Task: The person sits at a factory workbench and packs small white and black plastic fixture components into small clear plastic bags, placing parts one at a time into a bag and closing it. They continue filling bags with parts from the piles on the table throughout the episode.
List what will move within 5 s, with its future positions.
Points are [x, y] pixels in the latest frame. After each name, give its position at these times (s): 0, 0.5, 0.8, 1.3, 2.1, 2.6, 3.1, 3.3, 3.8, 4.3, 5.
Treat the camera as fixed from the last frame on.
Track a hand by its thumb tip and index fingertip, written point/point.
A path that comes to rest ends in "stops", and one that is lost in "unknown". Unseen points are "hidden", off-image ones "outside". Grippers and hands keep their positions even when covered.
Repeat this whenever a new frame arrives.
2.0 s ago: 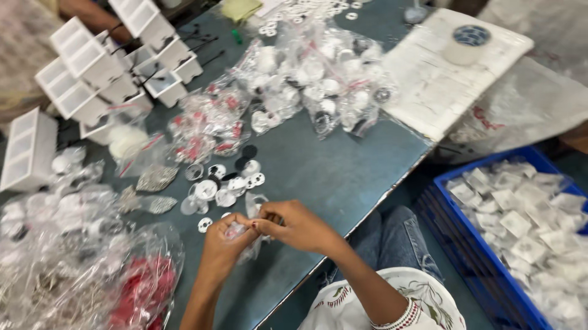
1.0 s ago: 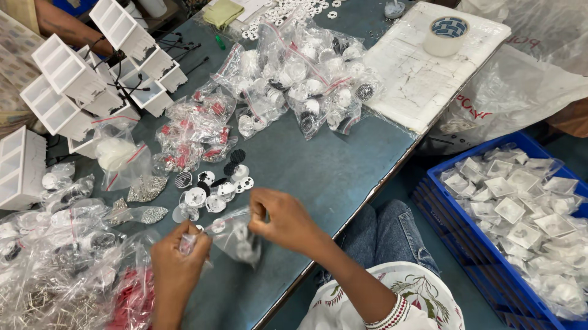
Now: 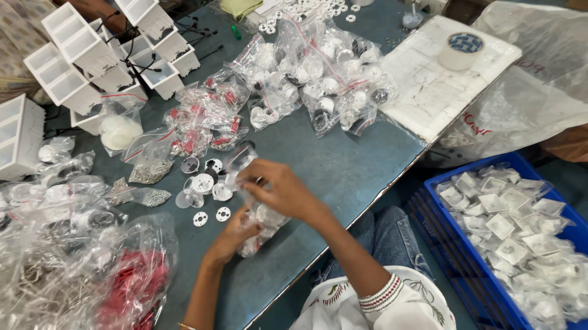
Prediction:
crumpled wad of empty clear bags: [250, 242] [250, 225] [250, 212] [261, 210] [263, 208] [264, 207] [259, 207] [256, 217] [283, 218] [279, 217] [282, 213]
small clear zip bag of white and black discs: [254, 194] [252, 191] [264, 161] [280, 155] [281, 137] [276, 128] [279, 87] [242, 162] [301, 214] stops
bunch of small bags with red parts: [206, 117] [206, 117] [206, 117] [206, 117] [206, 117] [206, 117] [206, 117] [206, 117] [206, 117] [198, 109] [198, 101]
left hand: [259, 225]/[259, 203] [252, 204]/[244, 181] [262, 202]/[247, 179] [269, 204]/[265, 196] [270, 204]/[265, 198] [272, 204]/[266, 197] [270, 197]/[257, 183] [252, 199]/[252, 176] [285, 205]/[287, 199] [285, 203]/[286, 202] [286, 197]/[285, 198]
right hand: [241, 185]/[237, 178] [272, 189]/[261, 189] [294, 171]/[288, 168] [308, 146]/[306, 149] [287, 102]/[282, 99] [282, 87]/[277, 85] [306, 60]/[304, 67] [279, 169]/[269, 171] [242, 146]/[207, 121] [214, 117]/[197, 108] [205, 96]/[191, 79]

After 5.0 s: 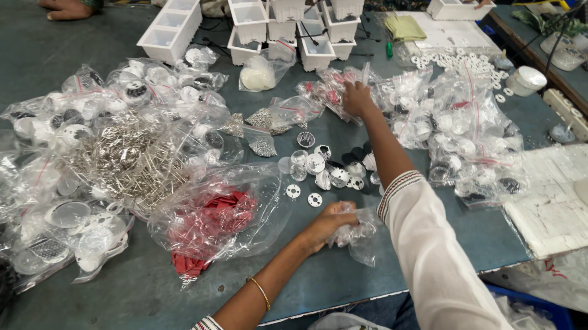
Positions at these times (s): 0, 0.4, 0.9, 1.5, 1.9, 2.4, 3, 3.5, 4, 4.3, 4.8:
crumpled wad of empty clear bags: [345, 229] [346, 230] [341, 214] [335, 218] [299, 214] [305, 242] [340, 261] [323, 252] [321, 246] [335, 244] [342, 203]
small clear zip bag of white and black discs: [364, 238] [354, 243] [354, 221] hidden hidden hidden hidden hidden hidden hidden hidden
small clear zip bag of white discs: hidden hidden [424, 111] [375, 244] [341, 237] [321, 256] [337, 276] [331, 277] [348, 253] [353, 260] [362, 247]
left hand: [359, 219]/[357, 219] [354, 220]/[349, 216] [351, 202]/[344, 201] [350, 227]/[359, 206] [320, 223]/[316, 221] [329, 246]/[332, 248] [359, 271]/[354, 271] [343, 263]/[340, 273] [338, 256]/[326, 244] [347, 248]/[338, 227] [366, 212]/[356, 212]
right hand: [336, 87]/[336, 67] [387, 88]/[433, 62] [433, 76]/[434, 81] [377, 213]/[366, 212] [351, 210]/[345, 208] [351, 250]/[342, 252] [359, 258]/[357, 274] [353, 258]/[341, 266] [358, 254]/[369, 241] [377, 263]/[381, 226] [378, 220]/[345, 217]

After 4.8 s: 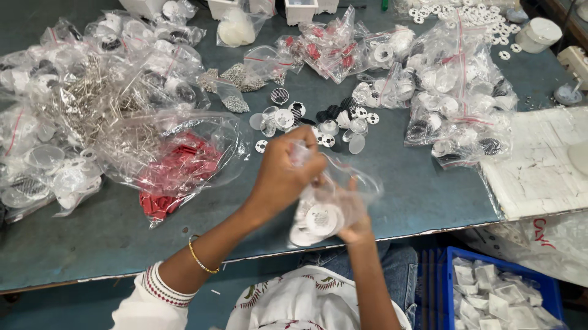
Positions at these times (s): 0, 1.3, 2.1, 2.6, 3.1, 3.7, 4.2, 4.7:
crumpled wad of empty clear bags: [299, 154] [288, 168] [286, 171] [288, 170] [303, 189] stops
small clear zip bag of white discs: [329, 202] [333, 167] [336, 166] [327, 150] [334, 138] [392, 93] [385, 126] [322, 151]
left hand: [323, 163]/[312, 162] [301, 154]/[300, 156] [300, 154]/[298, 155] [299, 148]/[298, 149] [325, 177]/[334, 171] [324, 170]/[333, 163] [326, 170]/[337, 161] [320, 168]/[329, 161]
right hand: [355, 180]/[323, 176] [369, 180]/[368, 173] [371, 173]/[379, 156] [370, 152]/[359, 136] [359, 116]/[361, 111] [435, 101]/[437, 96] [440, 164]/[430, 165] [338, 192]/[340, 182]

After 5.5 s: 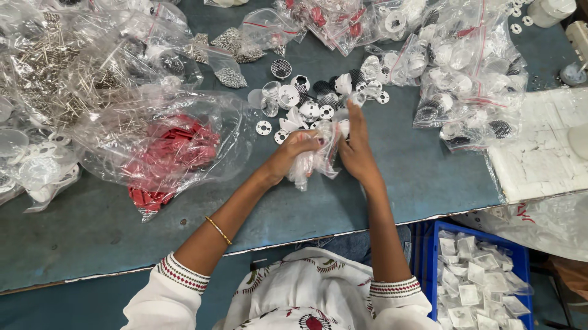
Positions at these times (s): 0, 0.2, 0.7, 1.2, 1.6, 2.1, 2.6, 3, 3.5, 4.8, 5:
crumpled wad of empty clear bags: [307, 163] [308, 158] [323, 155] [311, 166] [317, 162] [314, 170] [311, 157] [319, 162] [305, 151] [356, 70] [299, 84]
small clear zip bag with mesh discs: hidden hidden hidden hidden [439, 111] [446, 111] [473, 90] [374, 188] [347, 147] [403, 140] [365, 115]
left hand: [317, 144]/[328, 146] [319, 140]/[325, 140] [300, 121]/[341, 124] [314, 134]/[340, 123] [329, 160]/[337, 148] [337, 158]/[322, 171] [333, 154]/[327, 160] [343, 173]/[348, 162] [329, 165]/[327, 165] [377, 81]/[368, 78] [317, 83]/[312, 84]
right hand: [338, 132]/[352, 101] [352, 135]/[359, 106] [314, 144]/[321, 139] [324, 142]/[324, 136] [331, 139]/[346, 124] [445, 127]/[449, 107] [513, 66]/[512, 67] [372, 170]/[369, 163] [374, 151]/[379, 152] [388, 157]/[356, 135] [397, 122]/[376, 113]

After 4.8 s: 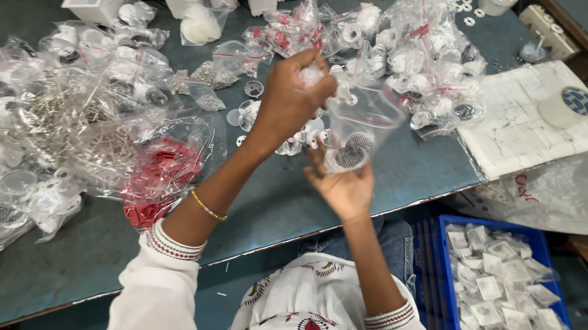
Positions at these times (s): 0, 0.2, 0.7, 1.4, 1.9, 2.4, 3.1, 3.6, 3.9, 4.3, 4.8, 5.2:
crumpled wad of empty clear bags: [310, 77] [272, 99] [280, 126] [281, 129] [278, 128] [279, 127] [278, 135] [288, 139] [287, 138] [299, 134] [324, 129] [318, 135]
small clear zip bag with mesh discs: [358, 130] [333, 117] [323, 113] [315, 94] [315, 83] [332, 73] [304, 100] [302, 90] [314, 89] [308, 88] [328, 91] [302, 96]
left hand: [329, 83]/[322, 82] [287, 96]/[284, 98] [290, 128]/[289, 119] [293, 130]/[291, 125] [291, 129]/[292, 127] [293, 123]/[292, 118] [284, 120]/[292, 113] [287, 121]/[294, 112] [288, 122]/[298, 111] [285, 124]/[301, 109] [297, 127]/[289, 111] [296, 130]/[295, 118]
right hand: [362, 152]/[330, 137] [368, 120]/[348, 116] [358, 107]/[353, 116] [338, 65]/[338, 65] [341, 43]/[343, 45] [379, 29]/[377, 34] [338, 83]/[336, 85] [302, 119]/[315, 92] [295, 136]/[296, 118] [300, 146]/[300, 121] [327, 133]/[333, 121] [320, 139]/[326, 126]

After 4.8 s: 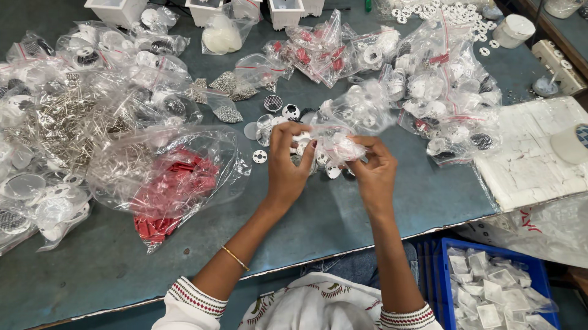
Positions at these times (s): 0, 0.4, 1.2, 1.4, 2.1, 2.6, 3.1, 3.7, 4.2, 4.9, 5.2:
crumpled wad of empty clear bags: [342, 149] [335, 155] [326, 174] [327, 175] [341, 216] [329, 220] [316, 223] [276, 237] [251, 241] [279, 260] [276, 255]
small clear zip bag with mesh discs: [354, 115] [328, 117] [323, 173] [328, 175] [337, 212] [328, 215] [316, 220] [276, 237] [248, 242] [280, 262] [277, 257]
small clear zip bag of white caps: hidden hidden [455, 148] [455, 148] [455, 148] [446, 146] [367, 208] [326, 211] [312, 208] [309, 202] [307, 202]
left hand: [316, 146]/[309, 129] [313, 148]/[314, 136] [340, 206]/[343, 201] [356, 239]/[348, 208] [342, 203]/[345, 195] [342, 191]/[330, 190] [349, 193]/[353, 180] [327, 199]/[328, 184] [298, 198]/[301, 188] [314, 208]/[308, 206] [307, 200]/[304, 194]
right hand: [345, 154]/[352, 142] [338, 159]/[345, 147] [347, 168]/[369, 153] [350, 169]/[370, 154] [446, 152]/[482, 158] [475, 136]/[476, 134] [367, 193]/[361, 187] [345, 193]/[342, 185] [331, 182]/[329, 176] [322, 194]/[315, 205] [319, 196]/[311, 206]

